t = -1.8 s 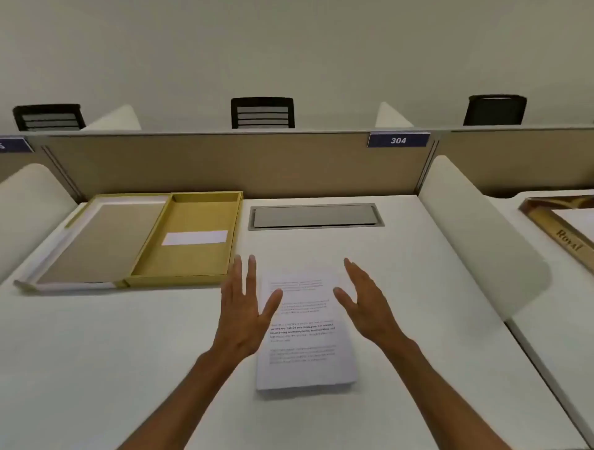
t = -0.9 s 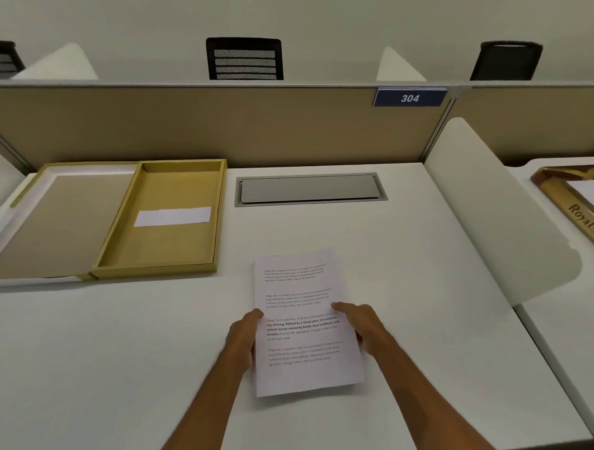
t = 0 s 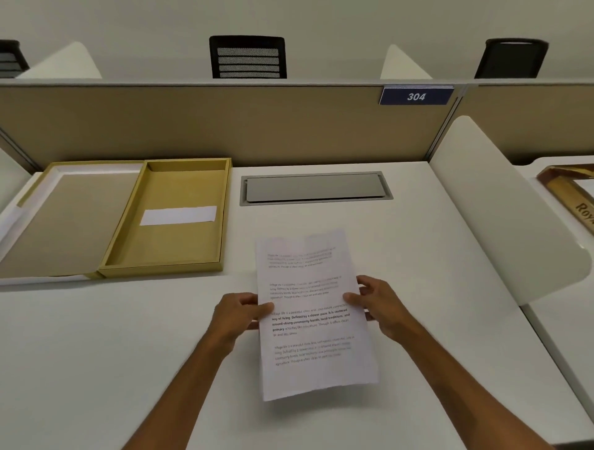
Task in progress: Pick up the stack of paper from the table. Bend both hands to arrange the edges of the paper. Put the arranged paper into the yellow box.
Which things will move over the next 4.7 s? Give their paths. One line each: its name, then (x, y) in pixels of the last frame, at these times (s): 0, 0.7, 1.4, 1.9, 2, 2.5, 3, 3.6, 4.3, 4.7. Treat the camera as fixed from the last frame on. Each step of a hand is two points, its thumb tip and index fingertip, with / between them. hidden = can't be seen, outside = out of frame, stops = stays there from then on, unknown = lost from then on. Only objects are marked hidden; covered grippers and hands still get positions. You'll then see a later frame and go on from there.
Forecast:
stack of printed white paper: (311, 313) (311, 304) (316, 313) (316, 308) (316, 307) (311, 308) (308, 310) (308, 311) (256, 309) (194, 266)
left hand: (271, 307)/(270, 303) (261, 322)/(264, 303) (256, 276)/(254, 267) (235, 263)/(256, 274) (234, 262)/(256, 272) (251, 318)/(256, 299) (248, 318)/(250, 298) (252, 328)/(253, 314) (205, 301)/(205, 293) (149, 260)/(152, 255)
right hand: (344, 294)/(342, 284) (353, 311)/(351, 291) (374, 278)/(369, 264) (377, 258)/(367, 263) (375, 258)/(363, 263) (360, 307)/(360, 284) (358, 307)/(358, 281) (354, 315)/(351, 296) (307, 289)/(303, 276) (244, 254)/(247, 246)

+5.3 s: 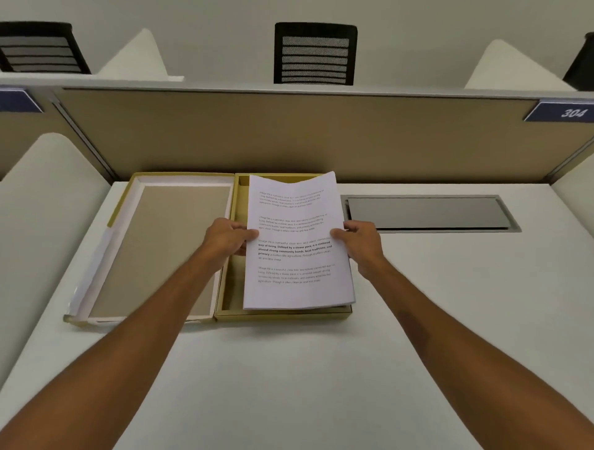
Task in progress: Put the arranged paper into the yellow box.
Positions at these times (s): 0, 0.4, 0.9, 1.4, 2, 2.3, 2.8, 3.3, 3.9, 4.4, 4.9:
stack of printed white paper: (295, 241) (283, 237) (282, 238) (283, 238) (281, 237) (283, 239) (283, 238) (283, 236) (283, 236) (280, 240) (280, 240)
left hand: (258, 233)/(254, 233) (251, 228)/(245, 230) (264, 222)/(249, 227) (266, 226)/(261, 230) (279, 269)/(251, 233) (278, 294)/(243, 237) (283, 294)/(243, 236) (277, 245)/(244, 226) (273, 245)/(240, 231) (201, 281)/(196, 282) (194, 315)/(186, 318)
right hand: (331, 231)/(332, 230) (314, 228)/(316, 227) (308, 227)/(315, 233) (302, 229)/(311, 228) (297, 204)/(307, 194) (275, 192)/(287, 189) (274, 195)/(285, 186) (301, 236)/(317, 230) (297, 238)/(323, 225) (282, 272)/(294, 248) (251, 337)/(262, 307)

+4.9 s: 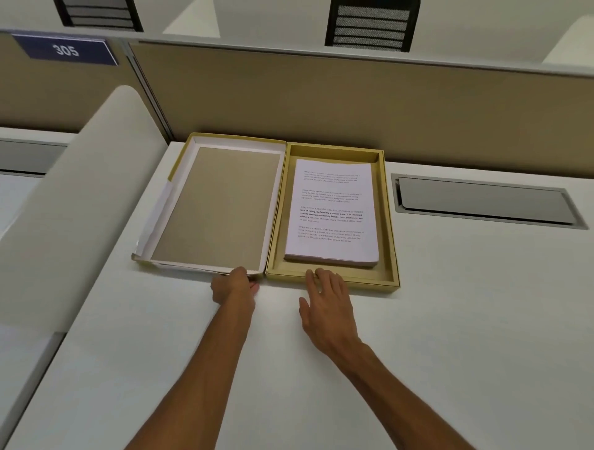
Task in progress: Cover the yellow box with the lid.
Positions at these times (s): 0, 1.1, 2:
yellow box lid: (216, 205) (326, 196) (334, 212)
left hand: (246, 270)/(237, 273) (282, 283)/(277, 252) (300, 273)/(293, 256)
right hand: (300, 297)/(311, 271) (331, 276)/(351, 244) (395, 276)/(398, 279)

